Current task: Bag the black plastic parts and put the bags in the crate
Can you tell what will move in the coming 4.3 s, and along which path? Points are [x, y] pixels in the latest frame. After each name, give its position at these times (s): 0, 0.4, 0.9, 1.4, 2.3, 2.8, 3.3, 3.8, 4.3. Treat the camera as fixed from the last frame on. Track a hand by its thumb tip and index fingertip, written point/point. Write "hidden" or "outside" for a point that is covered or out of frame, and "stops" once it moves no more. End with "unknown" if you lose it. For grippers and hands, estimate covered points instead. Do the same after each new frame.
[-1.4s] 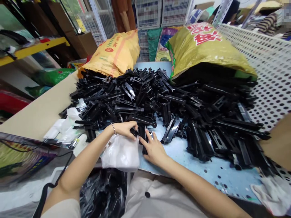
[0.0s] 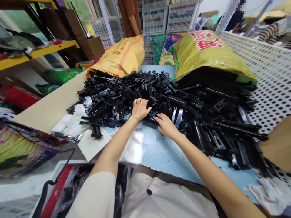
black plastic parts pair: hidden hidden hidden hidden [179, 151] [172, 147] [163, 147] [167, 153] hidden
black plastic parts pair: hidden [177, 120] [177, 120] [177, 120] [177, 120] [177, 120] [177, 120] [176, 122] [172, 147]
bunch of black plastic parts: [150, 117] [151, 124] hidden hidden hidden hidden hidden hidden hidden
left hand: [151, 109]/[148, 102] [142, 126]/[144, 117] [156, 135]/[160, 124] [174, 124]/[183, 120] [177, 145]/[176, 142] [174, 157]/[166, 137] [161, 141]/[162, 138] [166, 145]/[162, 134] [174, 144]/[177, 147]
right hand: [160, 126]/[154, 119] [166, 140]/[160, 133] [198, 144]/[201, 134] [197, 126]/[200, 118] [187, 161]/[181, 149] [175, 139]/[175, 149] [167, 161]/[169, 168] [175, 132]/[179, 126] [181, 135]/[179, 134]

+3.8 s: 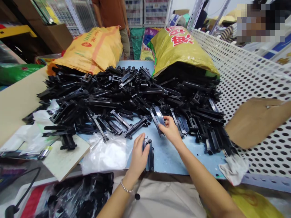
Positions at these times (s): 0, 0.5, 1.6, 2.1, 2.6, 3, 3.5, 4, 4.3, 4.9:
black plastic parts pair: [149, 155] hidden [163, 162] stops
black plastic parts pair: [157, 119] [155, 146] [155, 160] stops
black plastic parts pair: [177, 123] [177, 123] [175, 123] [155, 149] [141, 147] [127, 155] [146, 157] [143, 158] hidden hidden
black plastic parts pair: [136, 127] [136, 127] [136, 127] [136, 127] [136, 127] [136, 127] [140, 129] [140, 135] [142, 140] [132, 147]
left hand: [149, 144]/[145, 133] [155, 144]/[159, 145] [140, 148]/[138, 141] [158, 143]/[160, 144] [139, 135]/[144, 141] [130, 146]/[127, 141] [143, 142]/[139, 133] [142, 133]/[142, 129] [144, 135]/[146, 137] [134, 138]/[128, 132]
right hand: [157, 129]/[161, 122] [162, 133]/[160, 132] [178, 127]/[177, 124] [165, 140]/[163, 138] [145, 169]/[146, 164] [139, 137]/[136, 136] [147, 127]/[145, 125] [150, 129]/[148, 132] [149, 128]/[147, 130] [147, 151]/[148, 153]

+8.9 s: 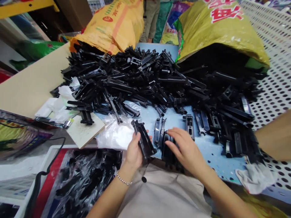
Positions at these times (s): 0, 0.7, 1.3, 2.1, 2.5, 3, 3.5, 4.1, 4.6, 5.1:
black plastic parts pair: [144, 140] [148, 123] [152, 123] [149, 124] [147, 127] [150, 125] [165, 144] [130, 159] hidden hidden
black plastic parts pair: [189, 127] [189, 127] [189, 127] [189, 127] [189, 127] [189, 127] [189, 127] [189, 127] [198, 132] [191, 131]
clear plastic bag: hidden [128, 135] [133, 134] [129, 133] [133, 137] [138, 136] [151, 128] [132, 152] hidden hidden
left hand: [141, 132]/[144, 131] [129, 131]/[132, 125] [133, 122]/[127, 129] [135, 140]/[136, 142] [136, 134]/[132, 135] [138, 135]/[138, 136] [151, 134]/[153, 118] [127, 163]/[137, 155] [125, 162]/[124, 163] [136, 137]/[135, 140]
right hand: [167, 144]/[164, 133] [154, 138]/[152, 132] [165, 139]/[151, 133] [158, 138]/[150, 133] [157, 140]/[148, 135] [157, 133]/[155, 135] [179, 148]/[165, 157] [156, 158]/[148, 145] [201, 136]/[205, 132] [193, 139]/[186, 137]

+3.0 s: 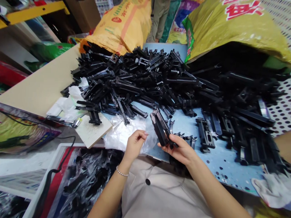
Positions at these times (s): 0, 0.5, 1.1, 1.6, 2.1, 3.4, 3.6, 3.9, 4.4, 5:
black plastic parts pair: [161, 128] [176, 149] [138, 162] hidden hidden hidden hidden hidden hidden hidden
black plastic parts pair: [205, 134] [205, 134] [205, 134] [209, 137] [204, 135] [173, 136] [186, 134] [194, 177] [169, 144] [109, 179]
clear plastic bag: [145, 138] [159, 131] [141, 155] hidden hidden hidden hidden hidden hidden hidden
clear plastic bag: hidden hidden hidden [135, 136] [137, 135] [161, 139] [167, 139] [173, 138] [165, 134] [116, 175]
left hand: [145, 137]/[146, 138] [159, 136]/[161, 121] [136, 166]/[147, 159] [131, 164]/[131, 165] [144, 139]/[142, 141] [157, 137]/[155, 138] [157, 138]/[162, 137] [167, 139]/[169, 126] [161, 156]/[171, 139] [117, 180]/[119, 181]
right hand: [167, 136]/[164, 138] [190, 154]/[175, 162] [167, 163]/[158, 148] [213, 141]/[216, 137] [205, 145]/[197, 141] [181, 143]/[179, 144] [193, 142]/[189, 142] [204, 169]/[187, 173] [175, 142]/[169, 144] [164, 141]/[156, 139]

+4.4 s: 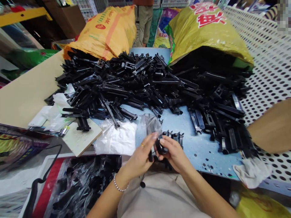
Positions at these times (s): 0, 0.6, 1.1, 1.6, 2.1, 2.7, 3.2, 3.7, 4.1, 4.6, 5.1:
black plastic parts pair: [162, 139] [162, 139] [162, 139] [162, 139] [162, 139] [162, 139] [162, 139] [162, 139] [162, 139] [164, 152] [162, 130]
black plastic parts pair: [155, 131] [155, 131] [148, 122] [148, 123] [146, 122] [139, 123] [140, 123] [136, 139] [106, 167] hidden hidden
black plastic parts pair: [155, 142] [99, 185] hidden hidden hidden hidden hidden hidden hidden hidden hidden
clear plastic bag: [153, 133] [108, 180] hidden hidden hidden hidden hidden hidden hidden hidden hidden
clear plastic bag: hidden hidden [125, 137] [128, 139] [127, 137] [131, 145] [130, 141] [133, 136] [112, 159] hidden hidden
clear plastic bag: hidden hidden hidden hidden hidden hidden hidden hidden [143, 137] [149, 140] [149, 142]
left hand: [150, 154]/[156, 137] [108, 185]/[111, 186] [128, 149]/[127, 148] [128, 138]/[127, 140] [134, 144]/[135, 146] [135, 145]/[131, 147] [124, 145]/[131, 140] [134, 155]/[140, 137] [114, 171]/[118, 161] [141, 146]/[145, 144] [150, 135]/[148, 137]
right hand: [161, 140]/[157, 142] [153, 140]/[145, 139] [156, 123]/[152, 120] [151, 131]/[150, 133] [148, 129]/[148, 132] [141, 130]/[143, 133] [142, 132]/[143, 134] [141, 144]/[140, 142] [144, 147]/[140, 141] [167, 140]/[160, 144] [163, 142]/[158, 140]

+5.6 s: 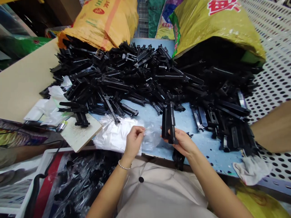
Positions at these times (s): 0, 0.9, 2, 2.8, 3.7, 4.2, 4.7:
black plastic parts pair: [180, 156] hidden [181, 144] [153, 122] [150, 116] [143, 116] [149, 131]
black plastic parts pair: [169, 123] [189, 145] hidden hidden hidden hidden hidden
clear plastic bag: [152, 136] [173, 119] hidden hidden hidden hidden hidden
left hand: [144, 133]/[145, 133] [163, 133]/[161, 120] unknown
right hand: [168, 131]/[164, 132] [183, 152]/[175, 152] [186, 143]/[180, 139] [153, 132]/[150, 132] [149, 125]/[148, 126] [144, 125]/[143, 126] [150, 140]/[145, 143]

